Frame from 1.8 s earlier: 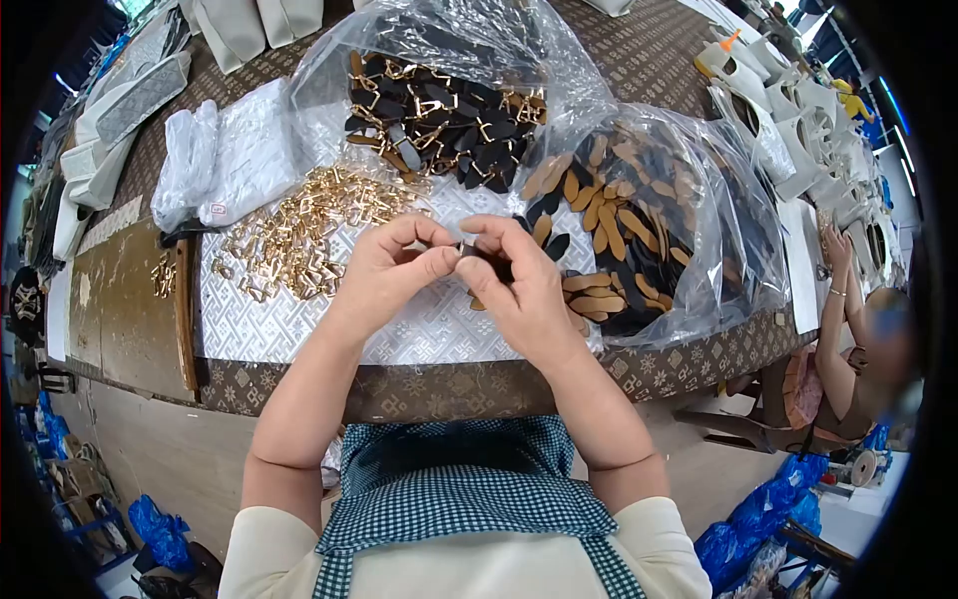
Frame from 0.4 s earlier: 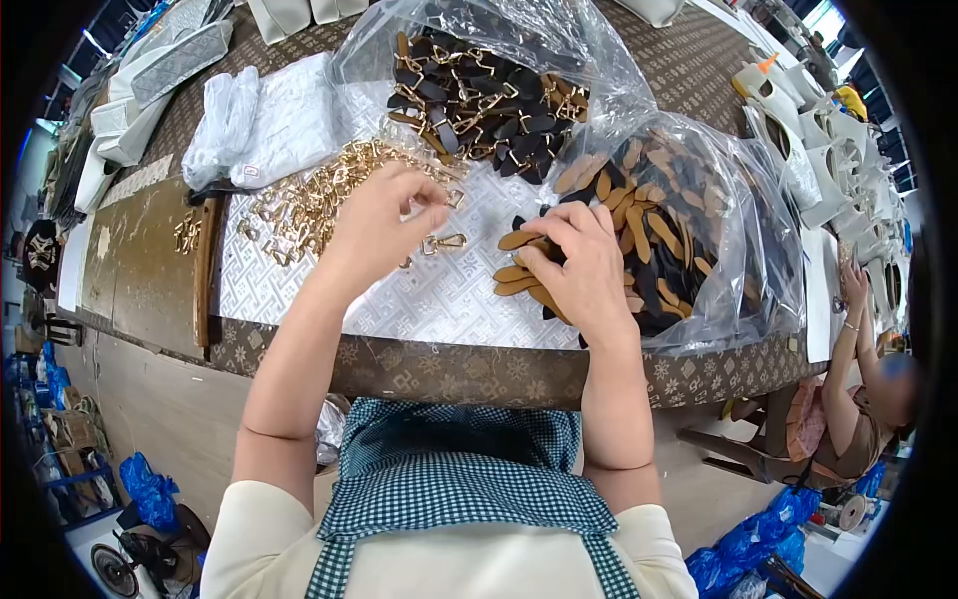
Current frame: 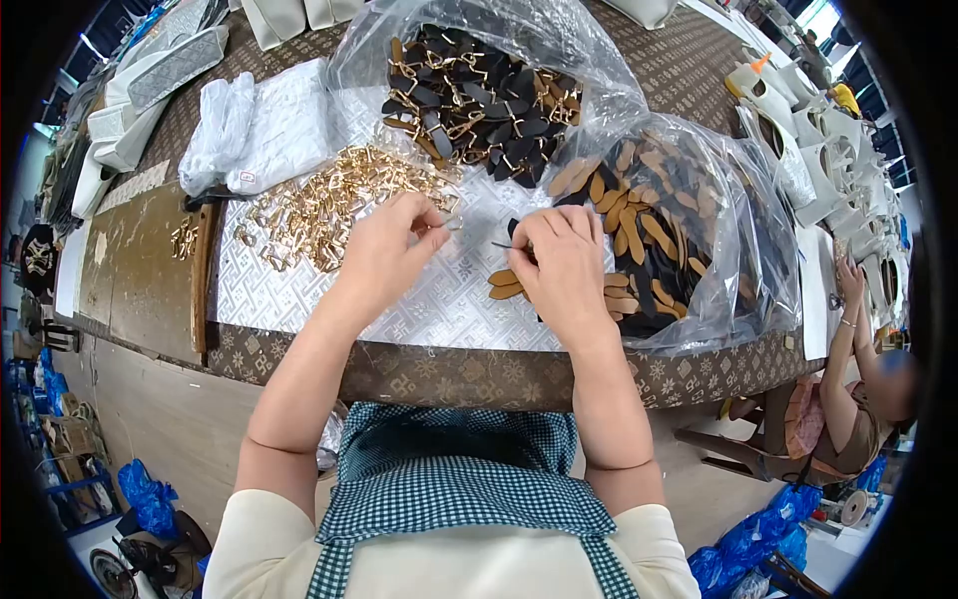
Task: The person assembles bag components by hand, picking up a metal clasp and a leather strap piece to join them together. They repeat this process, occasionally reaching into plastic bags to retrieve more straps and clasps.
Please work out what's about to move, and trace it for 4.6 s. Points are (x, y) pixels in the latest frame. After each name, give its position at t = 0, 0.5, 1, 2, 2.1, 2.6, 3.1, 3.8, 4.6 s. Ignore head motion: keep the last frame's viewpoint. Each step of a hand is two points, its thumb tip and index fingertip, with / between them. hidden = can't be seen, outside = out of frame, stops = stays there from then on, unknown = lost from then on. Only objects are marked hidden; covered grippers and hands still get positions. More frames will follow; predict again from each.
gold metal clasp: (445, 223) (473, 219) (484, 242) (514, 242) (505, 232) hidden hidden hidden hidden
black leather strap: hidden hidden hidden hidden hidden (559, 236) (526, 240) (515, 242) (507, 265)
gold metal clasp: hidden hidden hidden hidden hidden (393, 256) (412, 252) (493, 236) (485, 257)
left hand: (444, 237)/(432, 229) (468, 224)/(481, 202) (482, 236)/(479, 239) (483, 224)/(476, 232) (484, 214)/(479, 219) (389, 238)/(376, 219) (412, 251)/(401, 240) (485, 238)/(497, 216) (479, 247)/(480, 254)
right hand: (518, 250)/(525, 240) (502, 247)/(509, 230) (494, 257)/(497, 223) (511, 250)/(516, 231) (504, 246)/(526, 204) (547, 237)/(561, 230) (534, 239)/(540, 234) (517, 243)/(521, 217) (476, 271)/(491, 244)

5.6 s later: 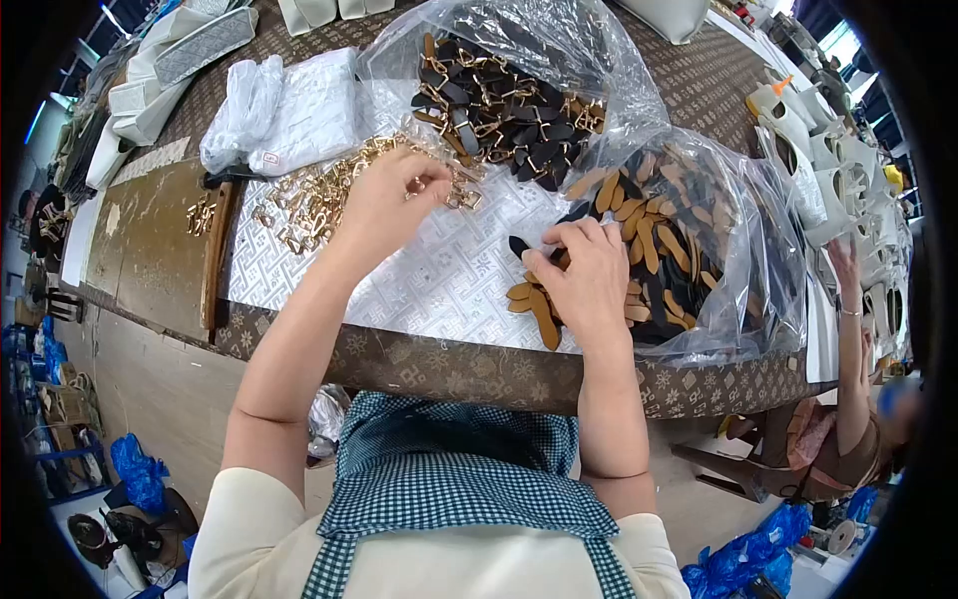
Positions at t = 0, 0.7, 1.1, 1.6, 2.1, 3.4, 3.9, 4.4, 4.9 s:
black leather strap: (531, 253) (544, 235) (542, 238) (538, 257) (547, 251) hidden hidden hidden hidden
gold metal clasp: (424, 183) (491, 199) (528, 220) (515, 238) (535, 242) hidden hidden hidden hidden
black leather strap: hidden hidden hidden hidden hidden (527, 214) (525, 232) (586, 211) (555, 231)
gold metal clasp: hidden hidden hidden hidden hidden (429, 195) (482, 215) (535, 236) (533, 206)
left hand: (442, 190)/(440, 178) (489, 204)/(483, 199) (518, 223)/(520, 217) (507, 235)/(503, 233) (519, 227)/(515, 235) (426, 194)/(427, 185) (484, 236)/(511, 208) (535, 253)/(532, 228) (519, 203)/(523, 204)
right hand: (540, 253)/(554, 243) (541, 234)/(551, 234) (542, 238)/(545, 233) (512, 255)/(520, 229) (526, 251)/(539, 237) (529, 219)/(526, 212) (528, 230)/(521, 228) (603, 206)/(595, 201) (546, 229)/(558, 217)

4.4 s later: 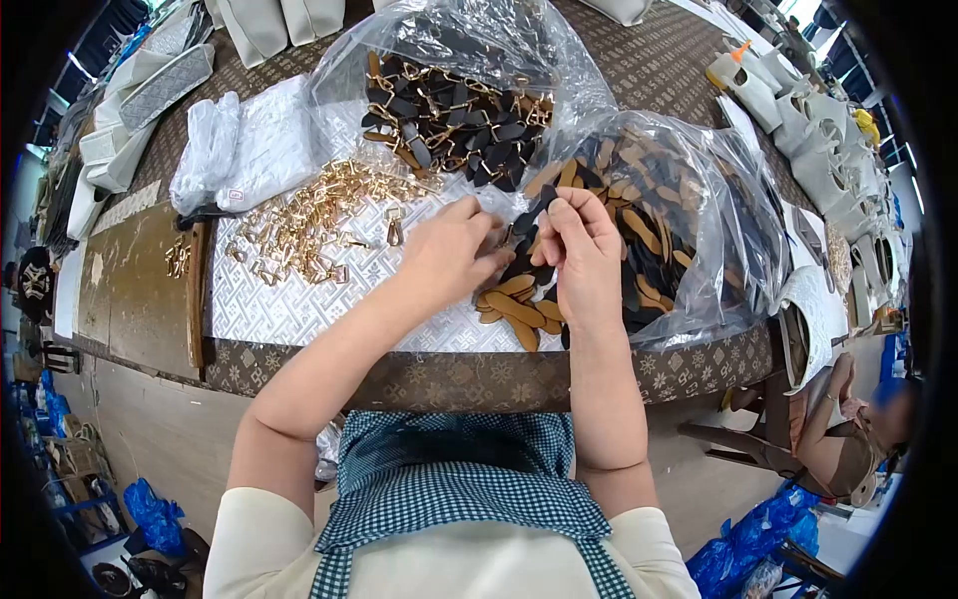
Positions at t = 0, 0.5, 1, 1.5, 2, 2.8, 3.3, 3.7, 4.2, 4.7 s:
black leather strap: (540, 208) (511, 233) (512, 242) (507, 248) hidden hidden hidden hidden hidden hidden
gold metal clasp: (495, 240) (488, 210) (487, 233) (493, 240) hidden hidden hidden hidden hidden hidden
black leather strap: hidden hidden hidden hidden hidden (504, 241) (495, 248) (498, 262) (493, 268) hidden
gold metal clasp: (394, 226) (394, 226) (394, 226) (394, 226) (394, 226) (422, 223) (482, 243) (475, 254) (479, 264) hidden
left hand: (497, 256)/(492, 232) (473, 210)/(478, 210) (481, 222)/(482, 224) (482, 225)/(479, 237) (432, 129)/(431, 110) (419, 241)/(408, 236) (469, 260)/(472, 242) (466, 251)/(464, 254) (462, 255)/(456, 264) (418, 141)/(417, 114)
right hand: (557, 201)/(549, 197) (503, 231)/(513, 218) (494, 241)/(502, 227) (488, 250)/(494, 233) (571, 205)/(570, 207) (505, 235)/(506, 232) (495, 242)/(487, 223) (465, 273)/(478, 241) (466, 275)/(480, 257) (522, 218)/(550, 173)

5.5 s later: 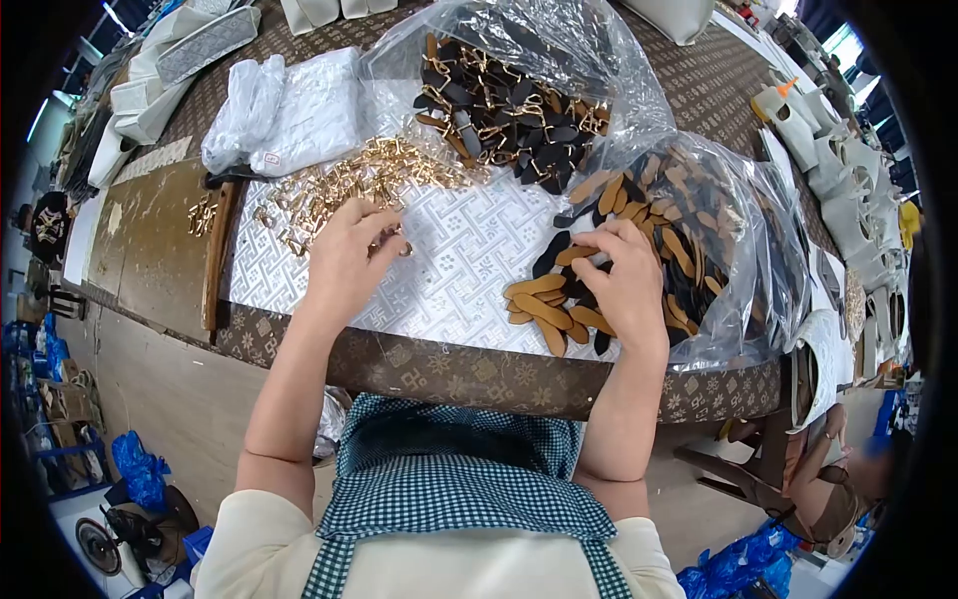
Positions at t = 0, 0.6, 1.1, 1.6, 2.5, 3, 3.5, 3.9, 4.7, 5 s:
black leather strap: (587, 261) (538, 232) (524, 253) (532, 258) (528, 263) hidden hidden hidden hidden hidden
gold metal clasp: (400, 243) (442, 262) (503, 244) (513, 253) (523, 256) hidden hidden hidden hidden hidden
black leather strap: hidden hidden hidden hidden (529, 230) (531, 232) (525, 250) (510, 255) (522, 268) (520, 275)
gold metal clasp: hidden hidden hidden hidden hidden hidden (367, 246) (431, 229) (494, 256) (497, 263)
left hand: (398, 238)/(394, 218) (431, 264)/(432, 242) (491, 232)/(490, 233) (502, 249)/(501, 253) (496, 241)/(493, 245) (382, 186)/(384, 179) (370, 254)/(362, 244) (407, 195)/(421, 208) (488, 253)/(485, 255) (491, 249)/(489, 259)
right hand: (582, 261)/(585, 245) (560, 235)/(563, 237) (516, 256)/(525, 242) (517, 258)/(523, 242) (514, 264)/(533, 245) (536, 244)/(539, 223) (519, 251)/(529, 243) (505, 258)/(509, 249) (501, 272)/(497, 242) (488, 279)/(505, 256)

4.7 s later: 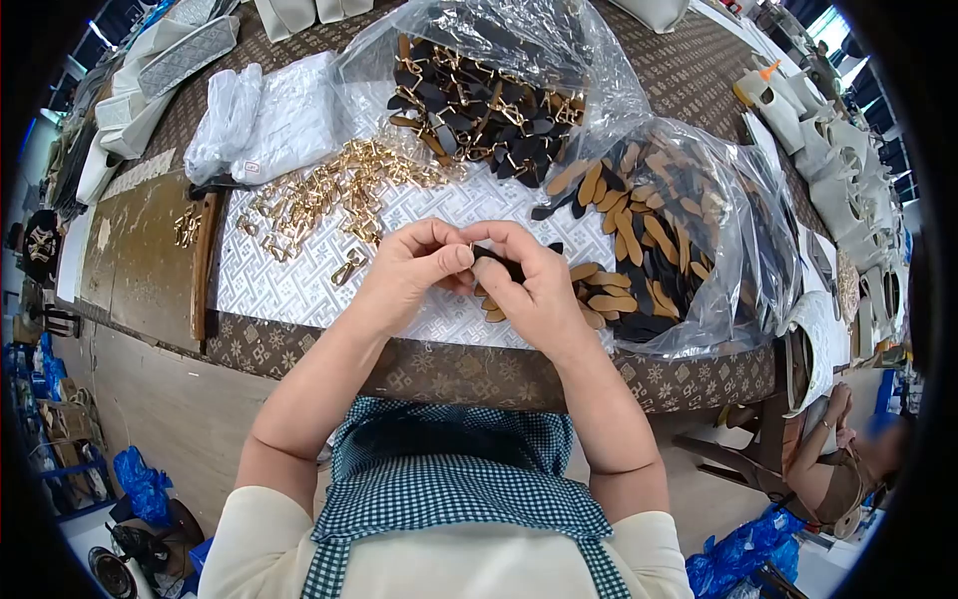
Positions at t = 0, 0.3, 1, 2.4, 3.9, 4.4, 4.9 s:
black leather strap: (498, 262) (498, 269) (505, 219) hidden hidden hidden hidden
gold metal clasp: (470, 252) (474, 259) (499, 218) hidden hidden hidden hidden
gold metal clasp: (347, 268) (347, 268) (347, 268) (481, 238) (500, 240) hidden hidden
black leather strap: hidden hidden hidden hidden hidden (514, 304) (511, 247)
gold metal clasp: hidden hidden hidden hidden hidden (374, 241) (407, 252)
left hand: (464, 249)/(462, 251) (466, 245)/(466, 255) (467, 193)/(467, 195) (468, 250)/(472, 230) (471, 216)/(471, 226) (362, 210)/(360, 195) (389, 255)/(384, 240)
right hand: (477, 267)/(472, 238) (465, 275)/(481, 251) (508, 236)/(544, 182) (501, 263)/(511, 247) (484, 261)/(516, 212) (513, 317)/(520, 293) (509, 255)/(510, 246)

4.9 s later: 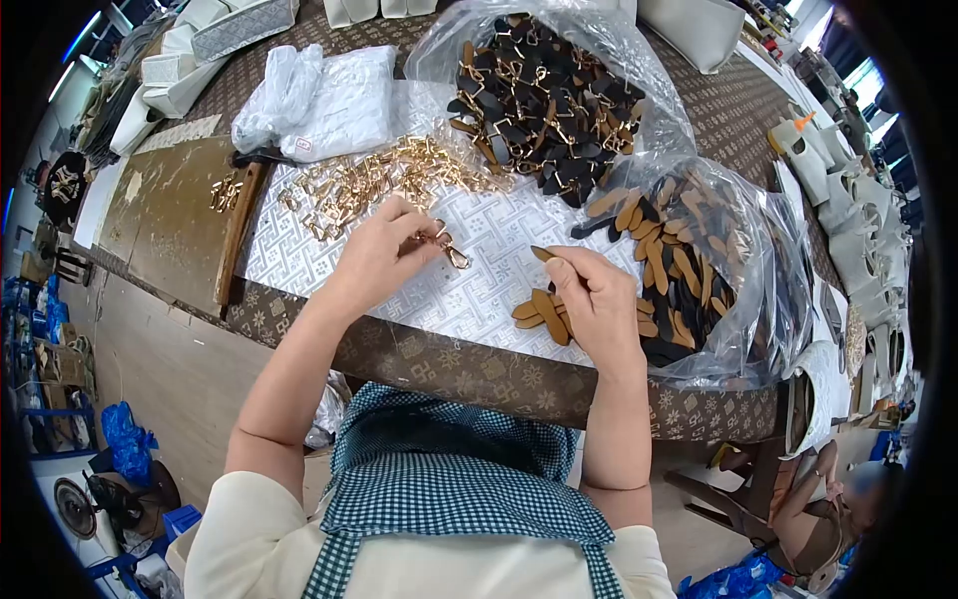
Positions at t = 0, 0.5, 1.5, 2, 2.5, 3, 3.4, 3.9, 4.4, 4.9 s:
gold metal clasp: (451, 250) (460, 237) (523, 233) (531, 262) (550, 266) hidden hidden hidden hidden hidden
black leather strap: hidden hidden hidden hidden hidden (565, 281) (546, 292) (544, 271) stops
gold metal clasp: hidden hidden (438, 216) (438, 216) (438, 216) (438, 216) (455, 248) (457, 254) (534, 246) (530, 262)
left hand: (433, 250)/(430, 235) (445, 211)/(448, 194) (511, 224)/(510, 221) (531, 253)/(525, 250) (520, 250)/(518, 257) (468, 131)/(464, 100) (436, 250)/(446, 228) (442, 255)/(443, 239) (519, 238)/(526, 234) (521, 244)/(520, 251)
right hand: (550, 266)/(551, 258) (534, 272)/(525, 254) (549, 262)/(556, 245) (533, 274)/(542, 239) (528, 280)/(542, 252) (559, 289)/(580, 283) (554, 293)/(563, 287) (546, 275)/(551, 271) (546, 262)/(553, 248) (524, 283)/(538, 252)

